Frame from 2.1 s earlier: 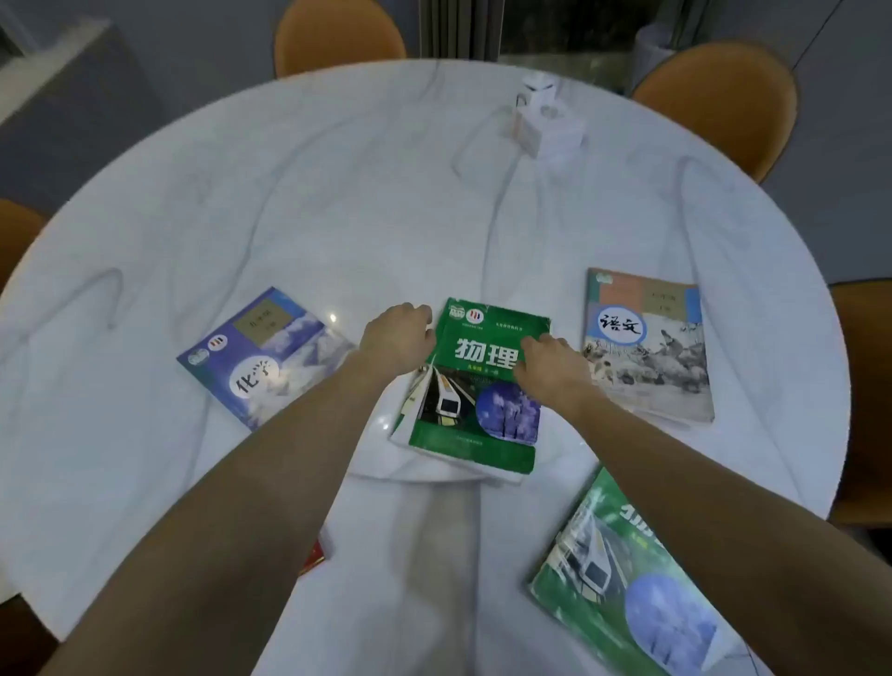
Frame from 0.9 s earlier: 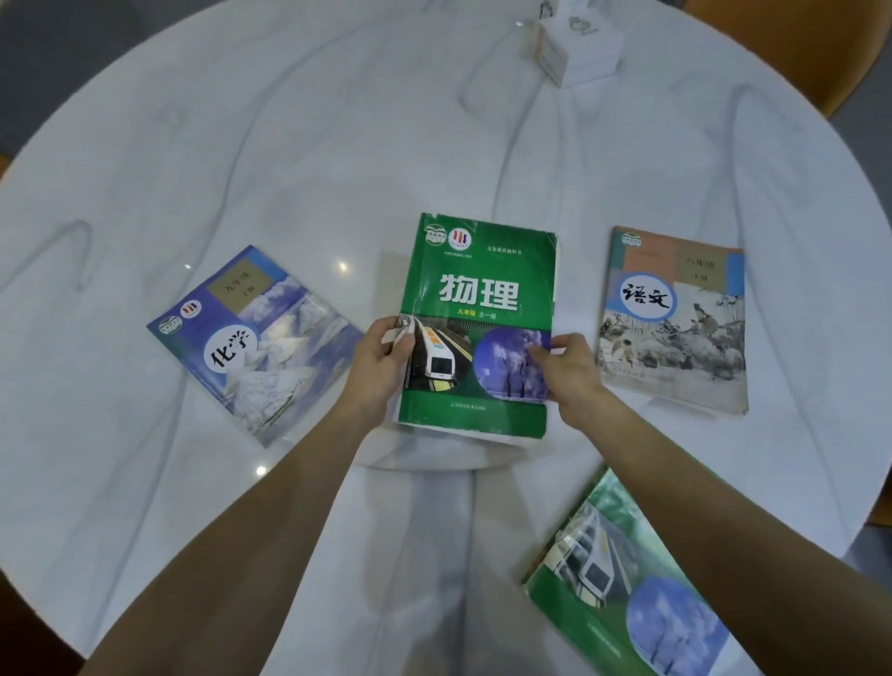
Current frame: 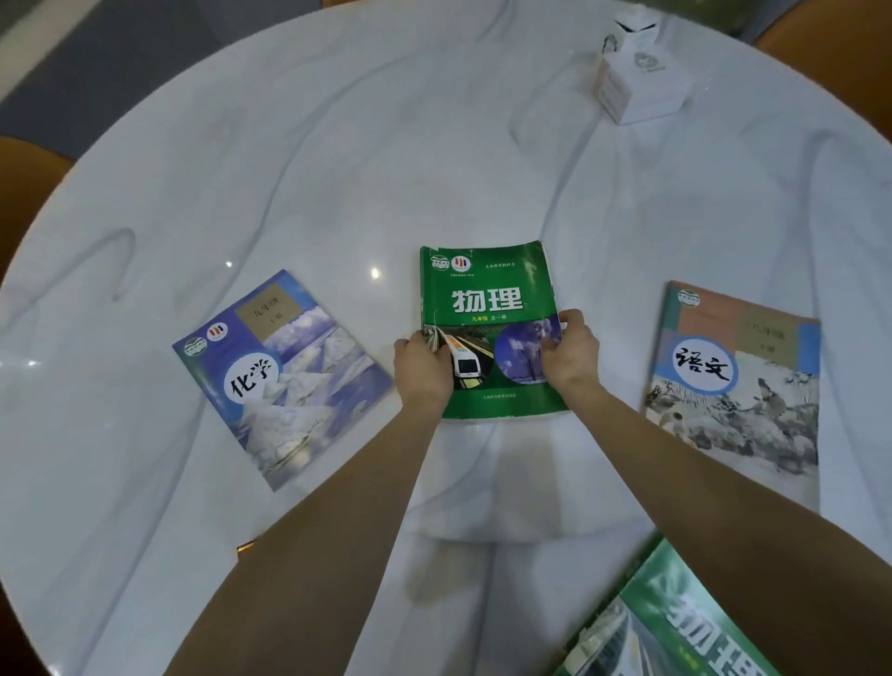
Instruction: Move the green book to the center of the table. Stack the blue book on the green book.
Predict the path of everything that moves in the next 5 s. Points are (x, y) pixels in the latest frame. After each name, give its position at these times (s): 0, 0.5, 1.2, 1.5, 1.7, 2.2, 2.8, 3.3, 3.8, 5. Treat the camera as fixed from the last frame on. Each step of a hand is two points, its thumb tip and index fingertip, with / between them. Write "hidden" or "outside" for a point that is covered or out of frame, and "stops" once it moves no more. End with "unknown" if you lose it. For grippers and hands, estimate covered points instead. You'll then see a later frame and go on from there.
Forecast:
blue chemistry book: (283, 376) (283, 376) (283, 376) (279, 376) (283, 376) (275, 384) (273, 362) (429, 313) (498, 326) (492, 333)
left hand: (438, 347)/(429, 347) (421, 339)/(415, 349) (242, 382)/(235, 366) (210, 407)/(192, 402) (233, 407)/(219, 419) (204, 413)/(199, 402) (200, 387)/(192, 368) (360, 319)/(354, 301) (437, 330)/(432, 310) (432, 338)/(420, 335)
right hand: (553, 340)/(559, 322) (540, 336)/(559, 327) (337, 322)/(342, 308) (317, 331)/(327, 315) (314, 348)/(333, 328) (317, 371)/(336, 358) (338, 336)/(350, 324) (493, 307)/(500, 292) (563, 321)/(562, 309) (557, 327)/(558, 333)

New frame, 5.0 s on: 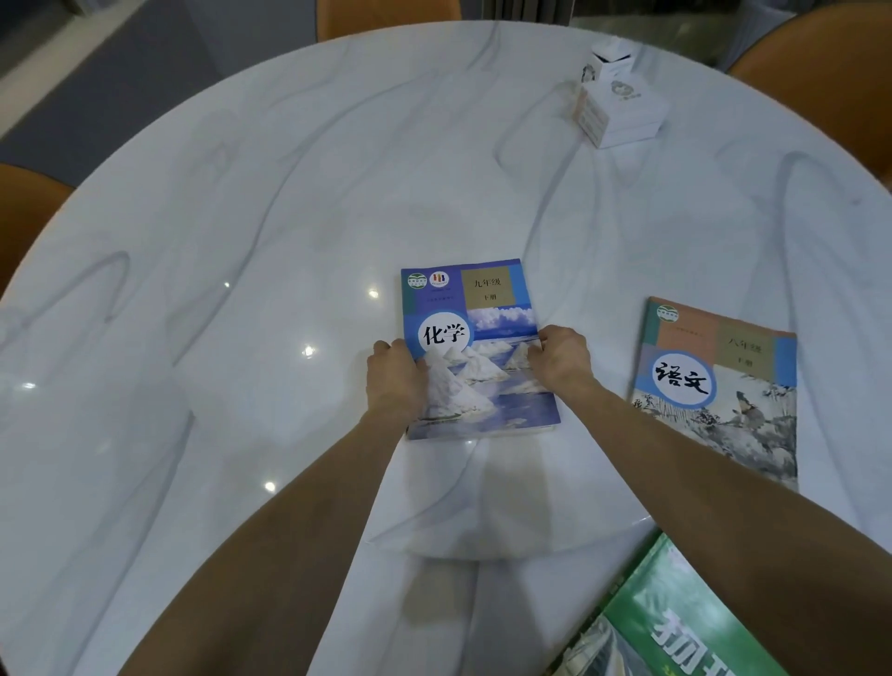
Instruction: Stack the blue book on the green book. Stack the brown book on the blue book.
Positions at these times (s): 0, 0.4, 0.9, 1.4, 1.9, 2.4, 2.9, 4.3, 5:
brown Chinese textbook: (715, 394) (715, 394) (715, 394) (724, 409) (731, 401) (636, 334) (495, 330) (473, 345) (471, 348)
left hand: (416, 356)/(405, 352) (469, 335)/(464, 321) (603, 350)/(592, 341) (662, 387)/(643, 365) (651, 376)/(649, 374) (559, 313)/(549, 307) (430, 322)/(427, 318) (416, 345)/(406, 348) (417, 351)/(411, 346)
right hand: (538, 344)/(541, 349) (571, 339)/(576, 337) (703, 366)/(709, 356) (775, 411)/(793, 412) (809, 406)/(801, 388) (707, 322)/(703, 303) (565, 307)/(560, 290) (535, 325)/(538, 336) (551, 355)/(556, 359)

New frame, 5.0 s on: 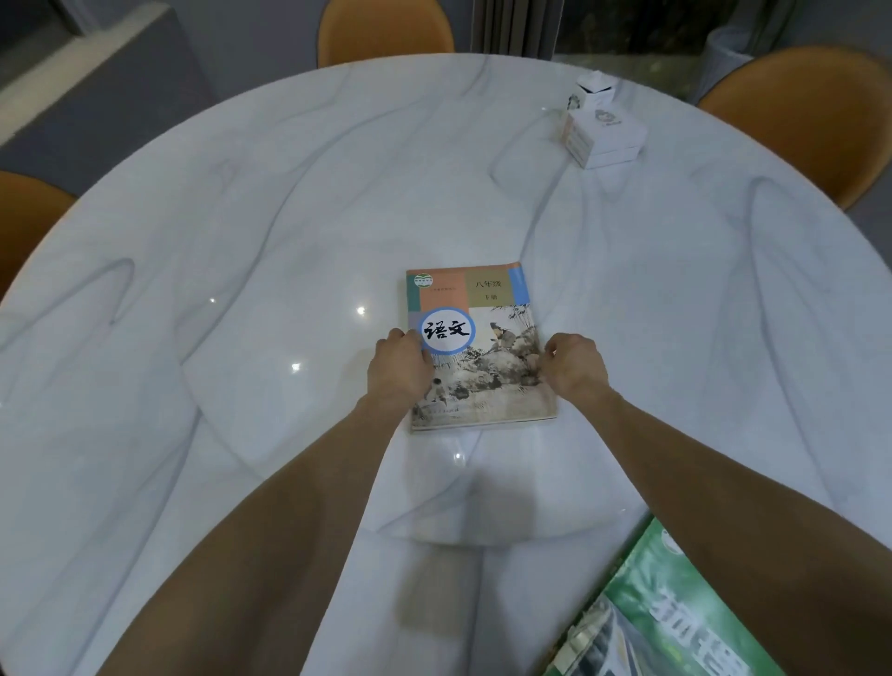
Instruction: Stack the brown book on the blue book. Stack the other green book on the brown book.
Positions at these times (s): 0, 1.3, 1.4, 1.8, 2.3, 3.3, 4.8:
brown Chinese textbook: (475, 344) (486, 359) (486, 359) (486, 359) (486, 359) (486, 359) hidden
glossy light green physics book: (662, 627) (663, 665) (661, 665) (665, 662) (678, 607) (506, 327) (480, 339)
left hand: (424, 347)/(417, 343) (627, 623)/(622, 582) (628, 619)/(619, 576) (631, 605)/(638, 583) (629, 564)/(645, 530) (437, 313)/(443, 303) (425, 345)/(411, 340)
right hand: (550, 351)/(554, 357) outside outside outside outside (575, 323)/(576, 315) (539, 329)/(544, 328)

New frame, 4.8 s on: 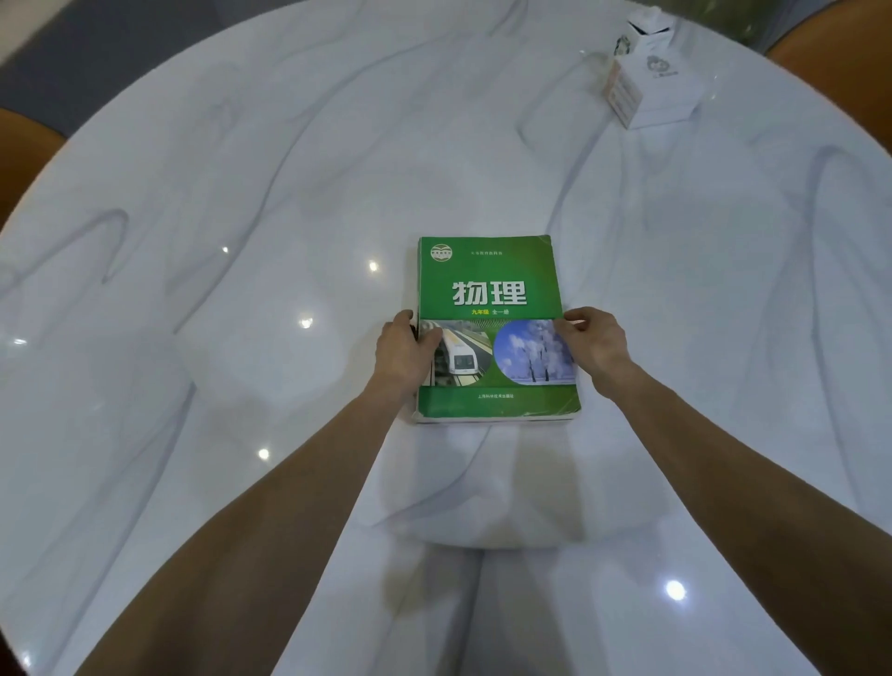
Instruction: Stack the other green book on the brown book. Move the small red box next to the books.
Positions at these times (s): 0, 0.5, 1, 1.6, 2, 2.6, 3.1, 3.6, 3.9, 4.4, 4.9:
small red box: (254, 575) (254, 575) (254, 575) (254, 575) (254, 575) (255, 571) (259, 537) (457, 494) (665, 516) (857, 536) (864, 522)
left hand: (433, 329)/(419, 320) (432, 328)/(423, 331) (375, 360)/(372, 346) (240, 511)/(239, 473) (227, 602)/(199, 534) (266, 619)/(252, 536) (266, 592)/(254, 505) (479, 559)/(469, 459) (681, 579)/(661, 477) outside/(862, 506) (889, 569)/(861, 495)
right hand: (560, 318)/(566, 316) (556, 324)/(557, 324) (519, 322)/(519, 312) (314, 458)/(312, 433) (263, 560)/(269, 536) (268, 566)/(278, 583) (273, 535)/(290, 514) (494, 500)/(501, 480) (704, 529)/(696, 509) outside/(884, 538) outside/(884, 529)

